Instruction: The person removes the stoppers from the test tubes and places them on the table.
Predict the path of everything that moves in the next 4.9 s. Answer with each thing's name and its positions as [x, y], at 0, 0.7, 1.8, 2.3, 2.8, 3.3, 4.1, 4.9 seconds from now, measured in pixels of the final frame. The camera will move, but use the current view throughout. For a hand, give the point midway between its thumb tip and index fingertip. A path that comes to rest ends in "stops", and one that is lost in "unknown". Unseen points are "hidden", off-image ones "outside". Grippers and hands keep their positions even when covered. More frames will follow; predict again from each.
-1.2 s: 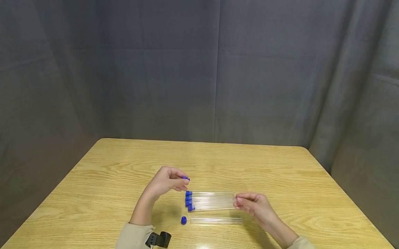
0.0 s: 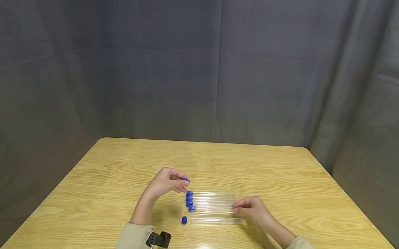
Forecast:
blue stopper: [186, 181] [186, 181] [186, 182] [185, 182] [186, 182] [187, 184] [184, 185] [183, 197]
left hand: [190, 178] [191, 179] [191, 180] [191, 180] [191, 180] [192, 181] [188, 182] [185, 193]

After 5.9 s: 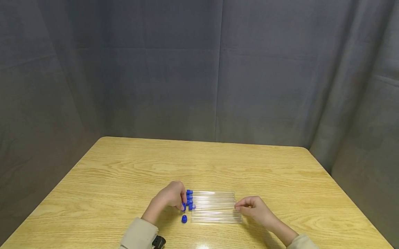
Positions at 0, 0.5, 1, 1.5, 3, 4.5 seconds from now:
left hand: [185, 203] [186, 205] [186, 207] [186, 207] [187, 197] [190, 193]
right hand: [235, 203] [235, 203] [235, 203] [235, 203] [237, 194] [234, 200]

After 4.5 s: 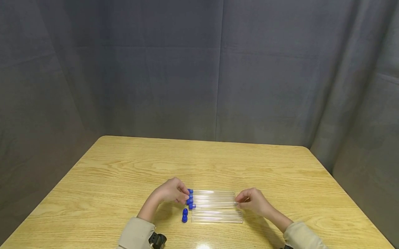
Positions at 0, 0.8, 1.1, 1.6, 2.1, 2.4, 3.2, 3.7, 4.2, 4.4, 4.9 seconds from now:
clear test tube: [216, 205] [216, 206] [216, 206] [216, 205] [216, 204] [217, 204] [220, 193] [220, 188] [219, 183] stops
blue stopper: [192, 206] [192, 206] [192, 206] [192, 206] [193, 206] [193, 208] [195, 192] [195, 186] [194, 180] stops
left hand: [190, 192] [190, 193] [190, 194] [189, 194] [189, 193] [190, 192] [195, 186] [198, 179] [199, 178] stops
right hand: [235, 200] [233, 202] [233, 202] [233, 201] [234, 197] [233, 195] [238, 188] [238, 183] stops

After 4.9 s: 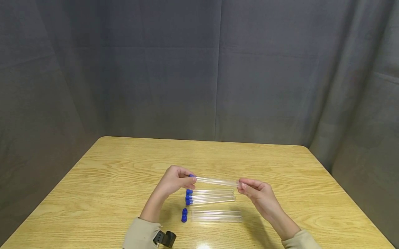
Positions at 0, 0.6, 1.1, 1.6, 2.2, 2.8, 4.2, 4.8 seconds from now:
clear test tube: [218, 182] [217, 181] [218, 183] [218, 183] [217, 182] [217, 184] [215, 193] [215, 199]
right hand: [238, 179] [237, 180] [239, 180] [240, 180] [239, 180] [237, 182] [236, 190] [235, 193]

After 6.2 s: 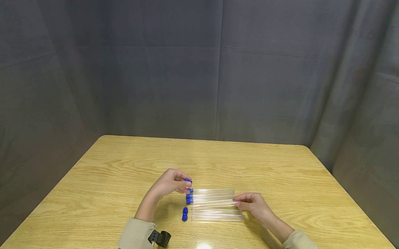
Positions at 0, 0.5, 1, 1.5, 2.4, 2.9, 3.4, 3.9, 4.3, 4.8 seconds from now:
blue stopper: [188, 181] [187, 182] [187, 182] [187, 183] [187, 189] [187, 194] [187, 196] [187, 201] [187, 202] [186, 205]
left hand: [193, 179] [192, 179] [191, 178] [190, 180] [191, 185] [190, 187] [189, 191] [188, 195] [188, 197] [187, 199]

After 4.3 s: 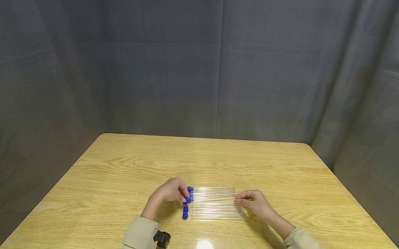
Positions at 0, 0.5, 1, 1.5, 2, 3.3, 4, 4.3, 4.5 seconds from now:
left hand: [188, 195] [188, 197] [188, 199] [188, 198] [191, 189] [189, 189] [190, 190] [189, 189] [189, 186]

